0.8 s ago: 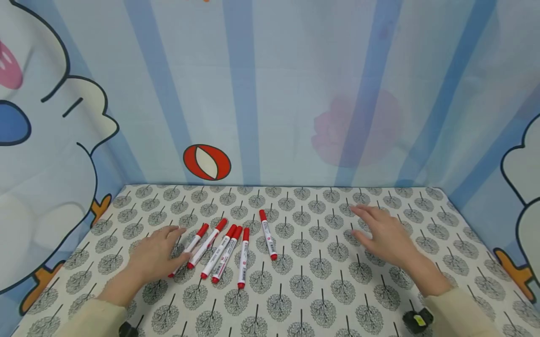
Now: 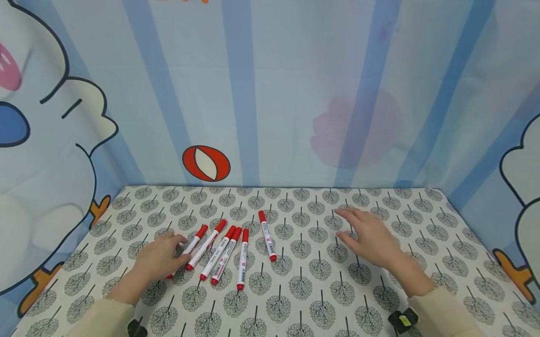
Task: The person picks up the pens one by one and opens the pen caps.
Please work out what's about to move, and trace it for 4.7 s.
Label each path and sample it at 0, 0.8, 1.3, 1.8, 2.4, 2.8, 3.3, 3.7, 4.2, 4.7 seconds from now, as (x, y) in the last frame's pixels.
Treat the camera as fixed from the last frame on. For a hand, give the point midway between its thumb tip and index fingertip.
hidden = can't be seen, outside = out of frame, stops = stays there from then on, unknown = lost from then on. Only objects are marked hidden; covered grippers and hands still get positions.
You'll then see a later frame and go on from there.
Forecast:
white marker pen: (189, 249) (191, 246) (194, 239) (213, 237) (243, 237) (256, 240) (266, 239) (273, 239) (278, 240) (279, 240)
red marker cap: (202, 230) (204, 231) (211, 226) (232, 228) (262, 231) (276, 235) (286, 237) (292, 237) (299, 240) (302, 239)
left hand: (195, 244) (194, 244) (196, 236) (214, 235) (238, 234) (251, 235) (259, 234) (264, 234) (271, 235) (272, 235)
right hand: (331, 217) (327, 218) (324, 219) (321, 220) (312, 222) (305, 224) (297, 228) (295, 229) (291, 232) (293, 235)

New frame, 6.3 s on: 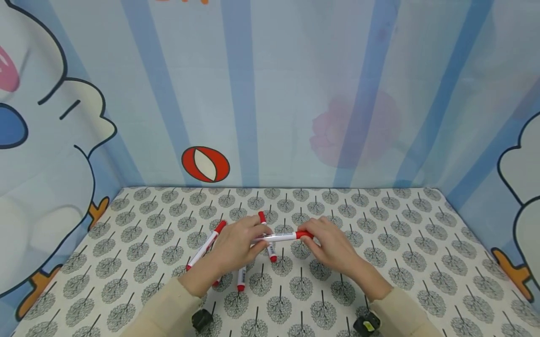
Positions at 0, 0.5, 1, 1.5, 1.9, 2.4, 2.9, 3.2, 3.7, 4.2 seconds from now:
white marker pen: (278, 238) (264, 234) (260, 234) (248, 232) (232, 230) (199, 229) (178, 230) (165, 229) (151, 233) (143, 238)
red marker cap: (304, 235) (326, 228) (328, 228) (329, 228) (331, 229) (337, 231) (345, 232) stops
left hand: (270, 234) (255, 229) (251, 230) (241, 228) (227, 226) (199, 227) (179, 230) (169, 231) (156, 237) (149, 243)
right hand: (296, 232) (316, 226) (317, 226) (319, 226) (322, 226) (328, 227) (335, 228) stops

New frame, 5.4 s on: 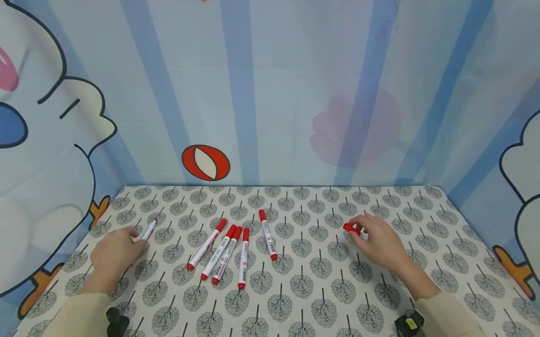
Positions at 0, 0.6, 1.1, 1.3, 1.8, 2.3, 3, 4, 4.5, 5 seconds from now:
red marker cap: (351, 228) (356, 224) (362, 220) (365, 220) (369, 220) (370, 221) stops
left hand: (150, 235) (169, 230) (183, 230) (188, 230) (198, 232) (201, 233) (204, 233) (210, 237) (212, 239) (212, 242)
right hand: (342, 225) (347, 222) (354, 219) (356, 219) (361, 220) (363, 222) (364, 221) (364, 215) (360, 214) (355, 215)

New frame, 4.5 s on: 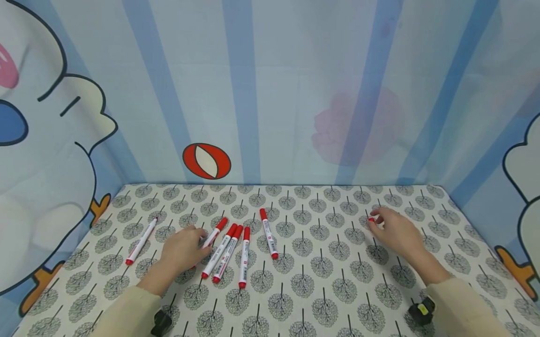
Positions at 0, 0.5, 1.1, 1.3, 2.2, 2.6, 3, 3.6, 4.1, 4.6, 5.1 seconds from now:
white marker pen: (209, 240) (209, 239) (209, 238) (208, 235) (220, 228) (231, 226) (242, 227) (260, 230) (273, 235) (279, 238) (281, 240)
red marker cap: (222, 223) (222, 223) (223, 224) (222, 222) (239, 219) (249, 219) (262, 220) (281, 225) (295, 233) (301, 237) (305, 238)
left hand: (213, 238) (213, 240) (211, 238) (209, 235) (218, 228) (227, 226) (237, 226) (255, 228) (265, 231) (270, 234) (273, 235)
right hand: (361, 213) (356, 214) (345, 216) (343, 217) (333, 220) (327, 219) (322, 221) (310, 221) (303, 225) (296, 230) (293, 235)

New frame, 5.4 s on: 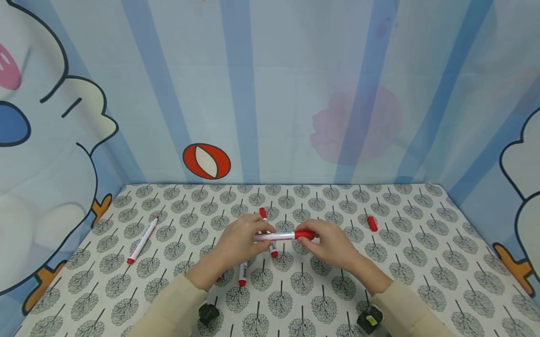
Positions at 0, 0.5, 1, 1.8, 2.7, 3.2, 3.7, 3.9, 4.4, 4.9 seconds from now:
white marker pen: (280, 237) (280, 237) (279, 235) (257, 227) (246, 227) (230, 226) (212, 230) (208, 231) (200, 231) (187, 230)
red marker cap: (305, 235) (305, 235) (305, 233) (328, 226) (328, 228) (332, 230) stops
left hand: (272, 233) (270, 233) (272, 231) (250, 224) (240, 224) (227, 225) (212, 229) (208, 230) (200, 230) (188, 231)
right hand: (294, 232) (294, 233) (297, 233) (318, 225) (316, 227) (320, 228) (322, 228) stops

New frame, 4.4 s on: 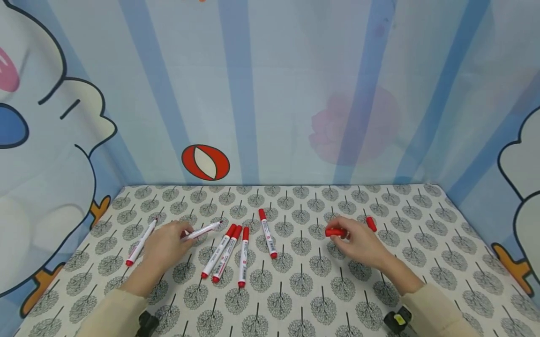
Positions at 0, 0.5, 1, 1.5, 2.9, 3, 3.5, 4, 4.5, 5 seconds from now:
white marker pen: (199, 232) (186, 231) (175, 233) (163, 235) (154, 237) stops
left hand: (199, 232) (187, 233) (178, 237) (168, 241) (158, 244) (158, 244) stops

